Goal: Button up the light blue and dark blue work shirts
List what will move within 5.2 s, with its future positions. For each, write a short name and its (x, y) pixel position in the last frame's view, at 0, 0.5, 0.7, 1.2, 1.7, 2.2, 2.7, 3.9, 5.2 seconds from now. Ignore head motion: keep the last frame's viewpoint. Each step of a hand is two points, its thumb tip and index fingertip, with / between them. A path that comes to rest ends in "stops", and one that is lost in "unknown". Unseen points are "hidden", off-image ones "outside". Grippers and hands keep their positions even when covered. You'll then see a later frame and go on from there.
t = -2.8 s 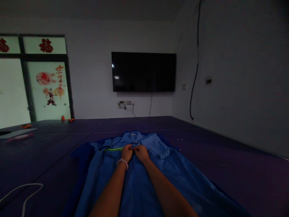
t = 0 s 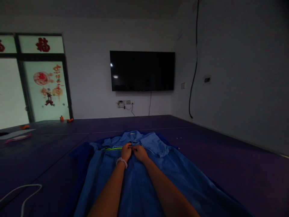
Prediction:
left hand: (131, 148)/(133, 144) (131, 148)/(133, 146) (131, 148)/(133, 145) (131, 148)/(133, 146) (130, 148)/(133, 148) (130, 148)/(134, 146) (131, 145)/(132, 143) (134, 159)/(134, 162) (134, 159)/(134, 164)
right hand: (133, 150)/(131, 152) (133, 149)/(132, 153) (133, 150)/(131, 152) (133, 150)/(132, 154) (132, 149)/(132, 155) (132, 149)/(131, 154) (132, 150)/(130, 150) (135, 160)/(135, 160) (136, 162)/(136, 163)

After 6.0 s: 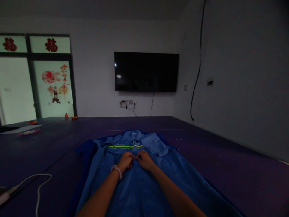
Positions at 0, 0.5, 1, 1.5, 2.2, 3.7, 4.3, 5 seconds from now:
right hand: (137, 158)/(136, 159) (138, 157)/(137, 159) (139, 157)/(136, 158) (139, 155)/(137, 158) (136, 157)/(136, 159) (139, 157)/(136, 158) (139, 155)/(136, 158) (140, 160)/(133, 154)

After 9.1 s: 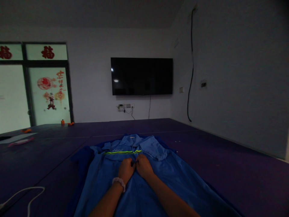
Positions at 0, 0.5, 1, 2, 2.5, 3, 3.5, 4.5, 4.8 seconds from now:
light blue work shirt with neon stripe: (135, 175) (135, 175) (135, 175) (135, 175) (134, 175) (135, 175) (135, 175) (137, 185) (138, 184)
left hand: (134, 165)/(134, 167) (134, 166)/(135, 167) (134, 166)/(135, 167) (135, 164)/(134, 166) (134, 165)/(134, 167) (134, 166)/(134, 168) (133, 166)/(134, 168) (140, 187)/(136, 191) (138, 184)/(137, 191)
right hand: (139, 163)/(135, 163) (139, 164)/(135, 163) (139, 163)/(135, 163) (139, 164)/(135, 163) (139, 164)/(135, 163) (139, 164)/(135, 163) (139, 164)/(135, 163) (140, 168)/(139, 172) (141, 186)/(140, 188)

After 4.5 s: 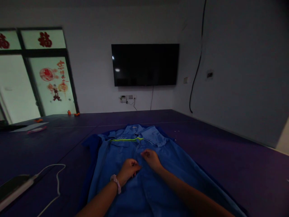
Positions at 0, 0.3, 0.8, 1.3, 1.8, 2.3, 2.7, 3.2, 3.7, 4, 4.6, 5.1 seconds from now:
left hand: (142, 166)/(139, 170) (140, 164)/(139, 170) (140, 164)/(139, 170) (138, 161)/(138, 166) (140, 163)/(138, 168) (140, 164)/(138, 169) (141, 163)/(139, 167) (142, 164)/(140, 168) (141, 164)/(139, 171) (143, 166)/(140, 174) (141, 169)/(139, 173) (141, 167)/(141, 170)
right hand: (142, 153)/(141, 156) (143, 166)/(142, 168) (143, 167)/(142, 168) (141, 163)/(141, 166) (143, 164)/(142, 166) (144, 166)/(144, 167) (144, 165)/(143, 168) (144, 167)/(143, 168) (145, 166)/(143, 168) (146, 167)/(144, 168) (145, 165)/(143, 168) (143, 164)/(142, 168)

